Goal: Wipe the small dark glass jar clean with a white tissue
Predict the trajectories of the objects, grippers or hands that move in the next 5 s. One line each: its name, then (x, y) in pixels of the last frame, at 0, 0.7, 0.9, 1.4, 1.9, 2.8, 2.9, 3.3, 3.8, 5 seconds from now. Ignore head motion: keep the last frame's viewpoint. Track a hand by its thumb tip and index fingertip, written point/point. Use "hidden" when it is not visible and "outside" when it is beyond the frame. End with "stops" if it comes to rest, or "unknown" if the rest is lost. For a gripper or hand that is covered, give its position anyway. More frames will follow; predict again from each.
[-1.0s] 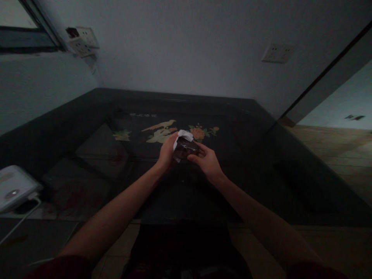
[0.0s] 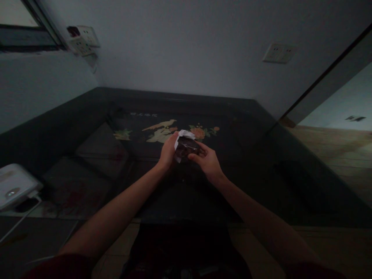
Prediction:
small dark glass jar: (188, 148) (196, 148) (196, 149) (196, 148) (188, 147) (186, 148) (189, 147) (196, 150) (187, 148) (191, 146)
white tissue: (183, 135) (190, 147) (190, 147) (189, 148) (183, 135) (182, 136) (182, 136) (187, 137) (183, 134) (182, 150)
left hand: (178, 131)/(186, 134) (190, 143)/(198, 144) (193, 145)/(199, 146) (191, 142)/(197, 144) (177, 131)/(186, 135) unknown
right hand: (186, 156)/(189, 142) (186, 155)/(190, 144) (186, 156)/(190, 142) (186, 156)/(191, 142) (186, 156)/(189, 141) (186, 156)/(188, 142) (186, 156)/(188, 142) (185, 156)/(188, 145) (185, 157)/(188, 139) (182, 155)/(194, 136)

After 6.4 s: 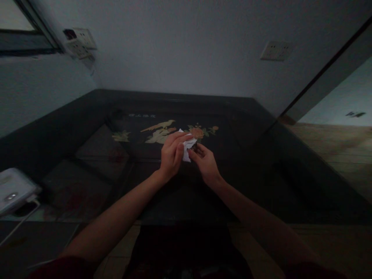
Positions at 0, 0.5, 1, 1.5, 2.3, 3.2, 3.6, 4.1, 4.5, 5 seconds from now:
small dark glass jar: (195, 148) (183, 147) (184, 148) (189, 147) (182, 145) (182, 147) (191, 146) (187, 147) (185, 146) (191, 147)
white tissue: (187, 146) (178, 135) (178, 140) (182, 140) (178, 132) (179, 132) (185, 147) (178, 141) (177, 137) (183, 145)
left hand: (182, 144)/(193, 139) (170, 130)/(184, 134) (170, 133)/(182, 141) (177, 135)/(186, 131) (167, 131)/(181, 129) (173, 131)/(184, 131) (181, 140)/(190, 138) (175, 133)/(183, 135) (171, 133)/(182, 132) (179, 136)/(188, 137)
right hand: (186, 151)/(188, 144) (188, 150)/(183, 141) (186, 151)/(188, 145) (184, 154)/(184, 145) (185, 154)/(187, 140) (184, 159)/(187, 141) (185, 155)/(189, 141) stops

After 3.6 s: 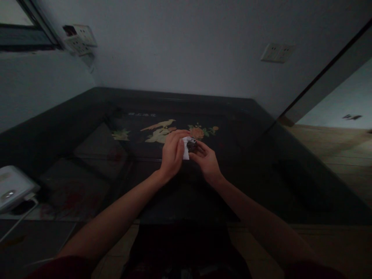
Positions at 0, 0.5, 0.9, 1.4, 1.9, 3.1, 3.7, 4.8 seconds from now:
small dark glass jar: (192, 146) (188, 146) (186, 145) (192, 147) (184, 147) (192, 147) (186, 147) (183, 147)
white tissue: (186, 146) (179, 140) (178, 136) (184, 145) (179, 134) (186, 147) (179, 137) (178, 133)
left hand: (182, 140)/(192, 137) (176, 132)/(185, 134) (172, 132)/(183, 132) (180, 136)/(190, 137) (172, 132)/(184, 134) (184, 140)/(191, 141) (175, 130)/(180, 137) (174, 132)/(182, 134)

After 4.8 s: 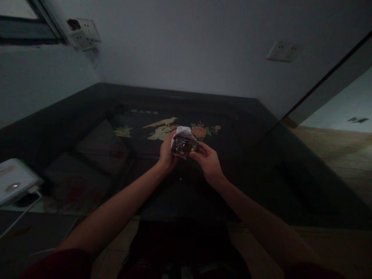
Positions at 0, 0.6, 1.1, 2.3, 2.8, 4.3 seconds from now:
small dark glass jar: (185, 146) (194, 146) (188, 146) (192, 146) (195, 147) (185, 146)
white tissue: (181, 132) (188, 144) (182, 135) (185, 142) (189, 146) (181, 134)
left hand: (177, 130)/(185, 132) (185, 136)/(192, 141) (176, 131)/(186, 135) (182, 134)/(190, 138) (185, 136)/(193, 140) (177, 133)/(185, 132)

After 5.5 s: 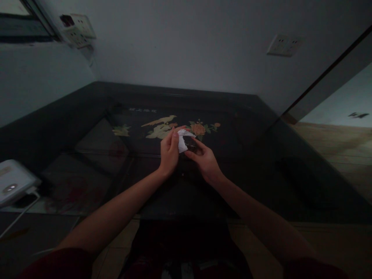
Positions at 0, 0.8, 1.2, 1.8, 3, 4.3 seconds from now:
small dark glass jar: (190, 143) (182, 143) (188, 144) (187, 144) (191, 143) (185, 143)
white tissue: (183, 139) (178, 130) (180, 136) (181, 134) (183, 140) (180, 133)

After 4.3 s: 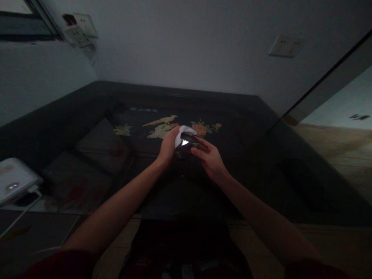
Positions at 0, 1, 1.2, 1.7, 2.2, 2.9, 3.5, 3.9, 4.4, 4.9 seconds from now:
small dark glass jar: (188, 143) (197, 144) (187, 144) (190, 141) (192, 144) (193, 141) (193, 139) (194, 138) (188, 144) (199, 146)
white tissue: (182, 133) (190, 144) (182, 133) (183, 134) (185, 138) (185, 138) (184, 135) (183, 142) (182, 134) (193, 146)
left hand: (178, 127)/(188, 130) (187, 135)/(194, 137) (179, 128)/(186, 130) (180, 128)/(189, 130) (183, 130)/(189, 134) (181, 132)/(188, 128) (181, 129)/(188, 127) (184, 130)/(188, 131) (178, 127)/(183, 131) (188, 138)/(195, 138)
right hand: (190, 150)/(192, 137) (190, 150)/(192, 140) (191, 149)/(191, 138) (191, 148)/(193, 136) (191, 149)/(193, 138) (194, 145)/(196, 135) (194, 145)/(197, 135) (198, 141)/(200, 134) (187, 151)/(193, 138) (187, 152)/(194, 138)

